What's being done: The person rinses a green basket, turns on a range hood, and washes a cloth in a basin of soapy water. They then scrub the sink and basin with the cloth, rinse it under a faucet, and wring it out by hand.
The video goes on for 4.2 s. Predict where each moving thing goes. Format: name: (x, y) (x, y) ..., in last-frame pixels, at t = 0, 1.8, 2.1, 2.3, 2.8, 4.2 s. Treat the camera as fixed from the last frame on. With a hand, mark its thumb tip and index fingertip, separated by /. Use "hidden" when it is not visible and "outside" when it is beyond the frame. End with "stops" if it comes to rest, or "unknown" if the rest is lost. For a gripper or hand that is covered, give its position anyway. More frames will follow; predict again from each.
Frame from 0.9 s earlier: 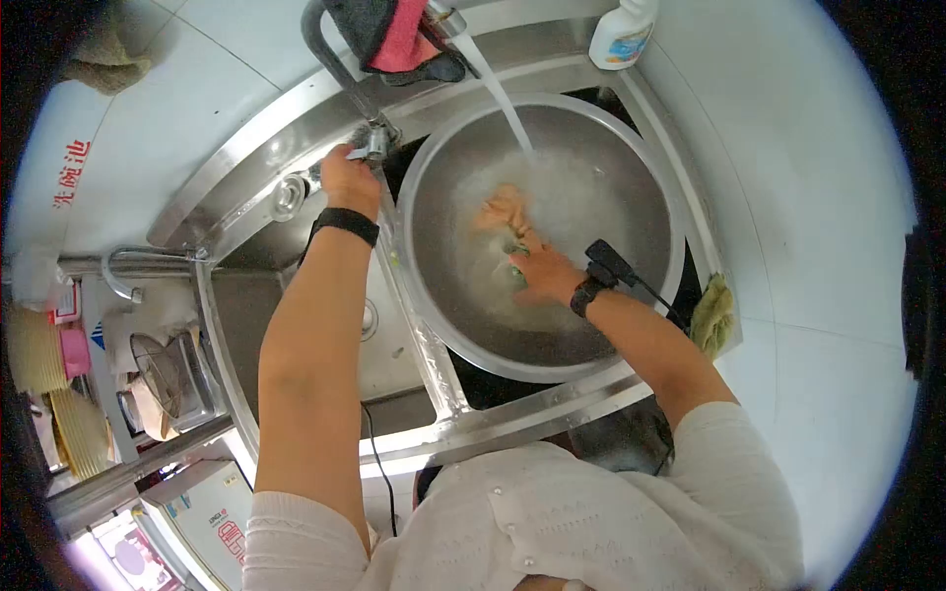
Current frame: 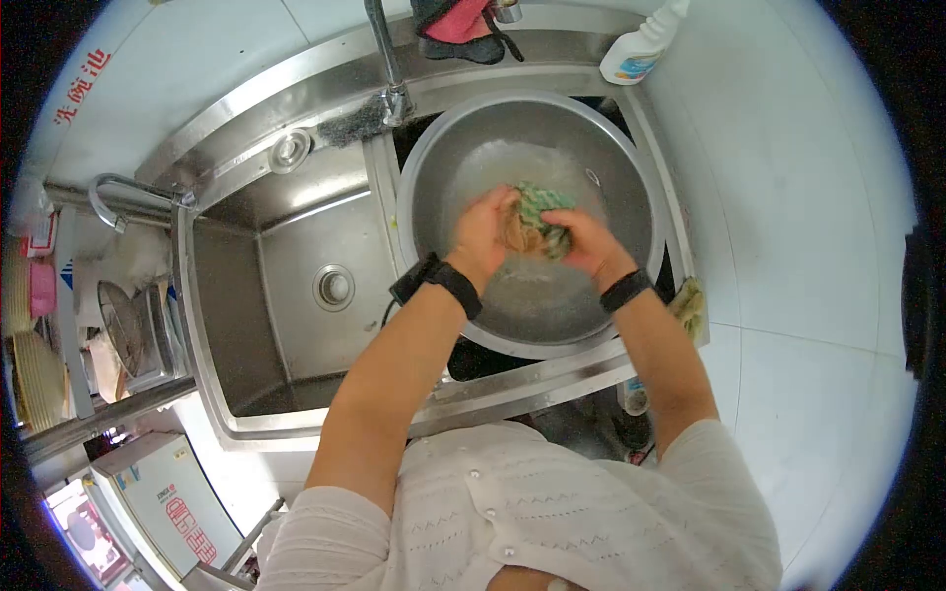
green patterned cloth: (542, 216) (368, 304) (259, 415) (254, 422) (265, 464) outside
orange cloth: (519, 233) hidden (248, 494) (221, 529) (217, 471) (221, 590)
left hand: (508, 191)/(525, 191) (368, 352)/(380, 320) (238, 413)/(245, 407) (215, 461)/(223, 455) (225, 433)/(221, 422) (250, 555)/(245, 547)
right hand: (540, 219)/(527, 202) (375, 322)/(376, 287) (281, 428)/(253, 408) (236, 424)/(237, 401) (245, 455)/(252, 443) outside

